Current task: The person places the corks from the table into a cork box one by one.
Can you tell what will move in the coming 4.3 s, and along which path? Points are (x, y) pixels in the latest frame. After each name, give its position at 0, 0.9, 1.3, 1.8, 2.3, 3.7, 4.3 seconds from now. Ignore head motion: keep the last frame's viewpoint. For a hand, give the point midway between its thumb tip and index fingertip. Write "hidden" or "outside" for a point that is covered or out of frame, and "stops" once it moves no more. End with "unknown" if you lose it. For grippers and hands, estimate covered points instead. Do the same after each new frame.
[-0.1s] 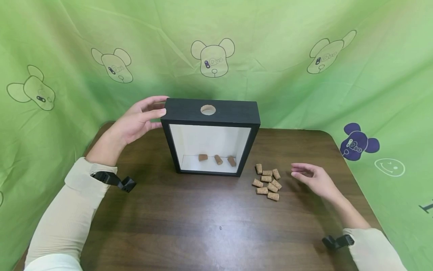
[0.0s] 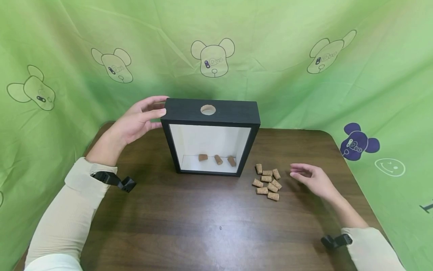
brown cork: (276, 174) (276, 173) (276, 173) (281, 175) (294, 165) (294, 124) (284, 106)
right hand: (302, 170) (286, 171) (285, 172) (292, 171) (304, 162) (305, 121) (292, 106)

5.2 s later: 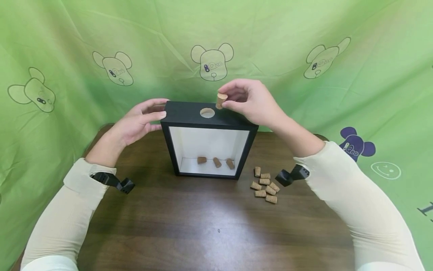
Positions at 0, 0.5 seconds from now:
brown cork: (221, 101) (207, 106)
right hand: (232, 99) (219, 104)

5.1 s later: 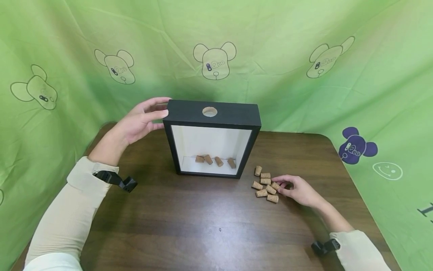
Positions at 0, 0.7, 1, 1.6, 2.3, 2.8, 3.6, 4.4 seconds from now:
brown cork: (276, 187) (283, 186) (287, 183) (293, 170) (298, 152) (290, 138) (283, 118) (246, 102)
right hand: (287, 185) (295, 184) (298, 181) (304, 168) (308, 149) (301, 135) (293, 116) (257, 101)

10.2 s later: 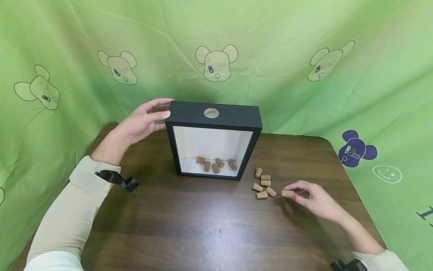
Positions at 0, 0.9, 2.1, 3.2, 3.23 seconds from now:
brown cork: (288, 193) (299, 168) (290, 138) (255, 107) (254, 107)
right hand: (299, 193) (309, 168) (299, 134) (267, 106) (267, 106)

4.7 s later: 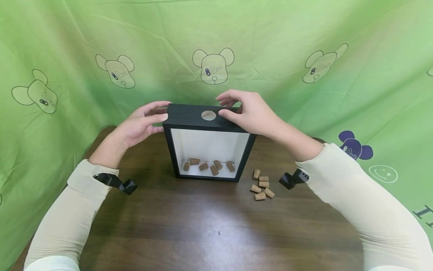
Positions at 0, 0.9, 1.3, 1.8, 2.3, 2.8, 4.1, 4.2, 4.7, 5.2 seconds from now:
brown cork: (269, 193) (269, 193) (269, 193) (269, 193) (269, 193) (267, 193) (280, 182) (282, 179) (287, 159) (286, 138)
right hand: (230, 108) (283, 140) (288, 161) (288, 178) (283, 193) (277, 194) (291, 182) (293, 179) (299, 160) (300, 139)

